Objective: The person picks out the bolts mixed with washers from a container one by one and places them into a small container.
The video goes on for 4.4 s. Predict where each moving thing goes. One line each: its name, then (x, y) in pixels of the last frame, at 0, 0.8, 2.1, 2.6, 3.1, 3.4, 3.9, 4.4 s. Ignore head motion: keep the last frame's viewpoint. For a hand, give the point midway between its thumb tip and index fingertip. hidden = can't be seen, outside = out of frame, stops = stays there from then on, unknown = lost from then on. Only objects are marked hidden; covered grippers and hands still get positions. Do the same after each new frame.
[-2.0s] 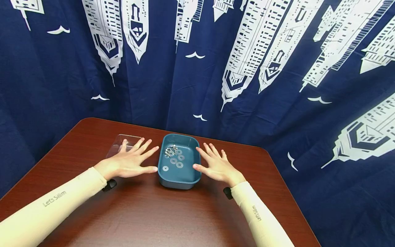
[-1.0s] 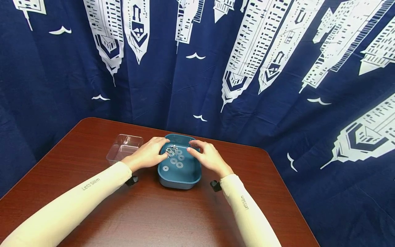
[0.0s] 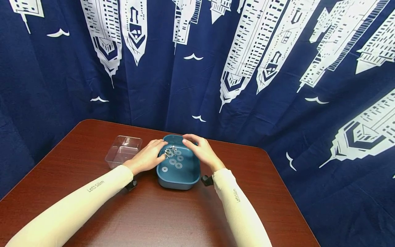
right hand: (187, 139) (182, 133) (179, 143) (180, 146) (179, 148) stops

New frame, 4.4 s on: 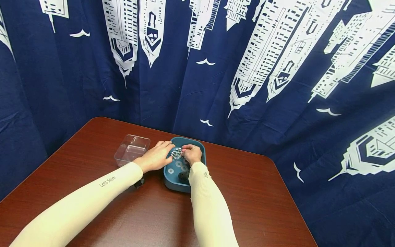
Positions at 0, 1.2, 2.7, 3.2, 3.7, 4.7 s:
small silver bolt: hidden hidden (180, 150) (181, 148) (181, 143) (175, 139)
left hand: (177, 152) (177, 152) (178, 152) (178, 150) (168, 145) (143, 138)
right hand: (185, 151) (184, 150) (187, 148) (188, 146) (188, 143) (182, 137)

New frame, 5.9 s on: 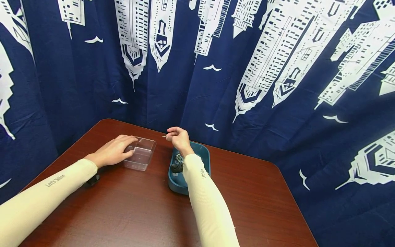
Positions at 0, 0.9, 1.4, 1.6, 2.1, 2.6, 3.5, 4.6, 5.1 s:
small silver bolt: (164, 136) (157, 139) (151, 155) (151, 155) (151, 155) (151, 155) (151, 155) hidden hidden
left hand: (140, 145) (145, 146) (145, 146) (145, 146) (145, 146) (145, 146) (158, 145) (179, 149) (183, 154)
right hand: (171, 135) (163, 137) (161, 139) (163, 138) (170, 139) (178, 140) (188, 144) (188, 152) (189, 154)

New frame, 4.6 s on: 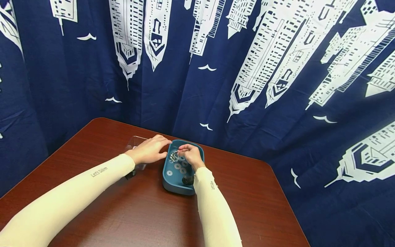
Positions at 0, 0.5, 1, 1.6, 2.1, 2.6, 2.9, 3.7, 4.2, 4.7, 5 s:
small silver bolt: hidden hidden hidden hidden hidden hidden hidden (176, 154) (176, 151) (179, 148) (180, 146)

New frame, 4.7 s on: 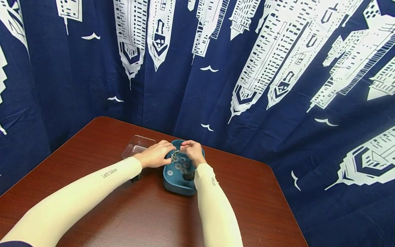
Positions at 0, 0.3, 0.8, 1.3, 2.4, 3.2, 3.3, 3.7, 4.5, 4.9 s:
small silver bolt: (180, 148) (181, 146) (179, 142) (174, 140) (163, 138) (155, 138) (153, 137) (151, 138) (147, 139) (146, 142)
left hand: (178, 154) (178, 154) (177, 151) (170, 147) (151, 141) (140, 141) (139, 141) (137, 144) stops
right hand: (186, 147) (186, 144) (184, 141) (180, 138) (168, 136) (160, 137) (158, 137) (156, 137) (152, 139) (151, 142)

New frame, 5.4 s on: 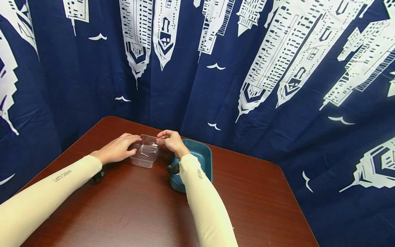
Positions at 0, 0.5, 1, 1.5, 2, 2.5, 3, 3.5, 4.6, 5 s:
left hand: (143, 144) (145, 144) (145, 144) (149, 143) (156, 144) (165, 145) (174, 147) (180, 150) (184, 153) (184, 153)
right hand: (161, 140) (165, 140) (171, 140) (178, 141) (183, 143) (187, 145) (190, 147) (190, 149) (189, 153) (188, 154)

